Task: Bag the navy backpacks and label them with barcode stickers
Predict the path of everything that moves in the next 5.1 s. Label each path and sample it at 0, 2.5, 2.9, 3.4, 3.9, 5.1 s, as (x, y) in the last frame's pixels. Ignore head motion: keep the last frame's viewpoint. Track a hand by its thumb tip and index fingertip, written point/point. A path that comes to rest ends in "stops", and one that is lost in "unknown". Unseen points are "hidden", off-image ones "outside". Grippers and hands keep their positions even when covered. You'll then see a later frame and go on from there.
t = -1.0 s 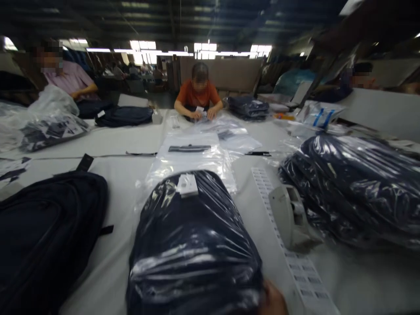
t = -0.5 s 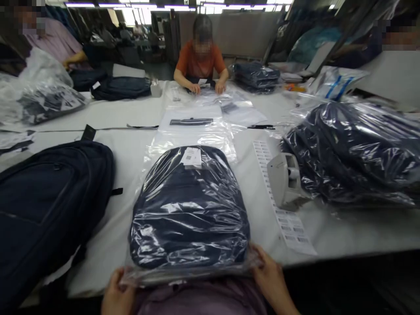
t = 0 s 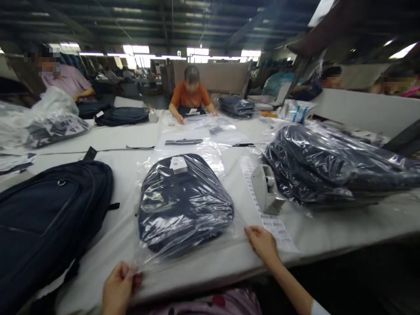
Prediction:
navy backpack in clear plastic bag: (184, 206) (179, 199) (179, 201) (180, 204) (179, 200) (179, 199)
left hand: (142, 254)/(132, 270) (140, 246)/(125, 234) (130, 257)/(130, 251) (110, 290)/(113, 272) (162, 269)/(172, 251) (161, 252)/(165, 255)
right hand: (246, 223)/(246, 228) (241, 240)/(240, 205) (243, 225)/(239, 220) (245, 247)/(244, 233) (212, 242)/(203, 241) (211, 250)/(210, 247)

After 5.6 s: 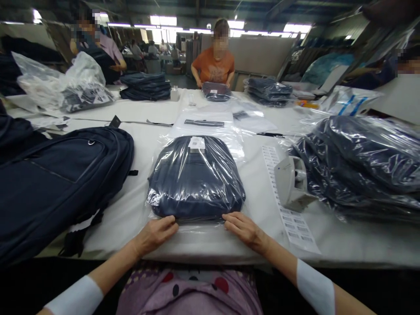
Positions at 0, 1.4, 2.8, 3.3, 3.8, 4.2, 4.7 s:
left hand: (171, 226)/(177, 227) (177, 209)/(198, 202) (180, 215)/(187, 206) (172, 251)/(178, 235) (175, 209)/(183, 192) (129, 226)/(142, 209) (146, 199)/(144, 213)
right hand: (230, 227)/(224, 227) (250, 223)/(246, 197) (195, 207)/(191, 200) (191, 207)/(187, 203) (191, 207)/(195, 208) (190, 201)/(193, 207) (191, 200)/(193, 202)

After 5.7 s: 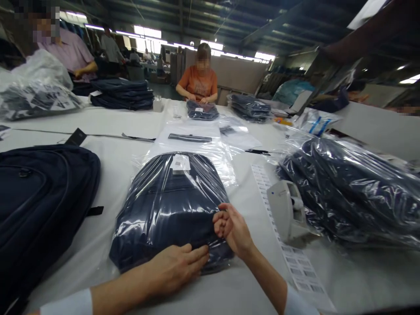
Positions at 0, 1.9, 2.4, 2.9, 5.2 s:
navy backpack in clear plastic bag: (174, 214) hidden hidden (181, 221) hidden
right hand: (228, 210)/(219, 212) (339, 236)/(333, 243) (327, 258)/(318, 259) unknown

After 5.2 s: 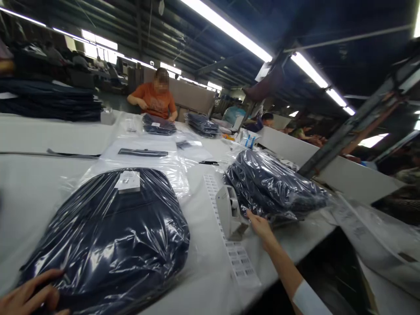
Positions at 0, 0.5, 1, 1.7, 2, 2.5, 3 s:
navy backpack in clear plastic bag: hidden hidden (121, 238) (112, 233) (114, 235) (129, 232) (145, 228)
right hand: (247, 209)/(246, 217) (248, 226)/(247, 230) (235, 242)/(235, 247) (64, 299)/(75, 286) (65, 297)/(83, 256) unknown

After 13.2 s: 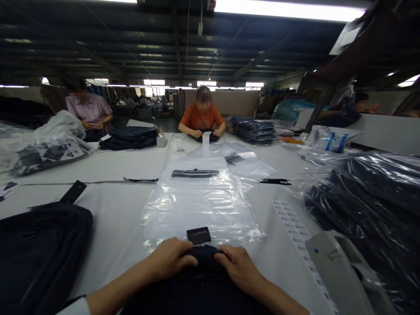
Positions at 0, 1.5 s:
navy backpack with black hang tag: (200, 293) (203, 306)
left hand: (195, 258)/(189, 260) (179, 237)/(176, 254)
right hand: (216, 252)/(217, 262) (246, 242)/(258, 268)

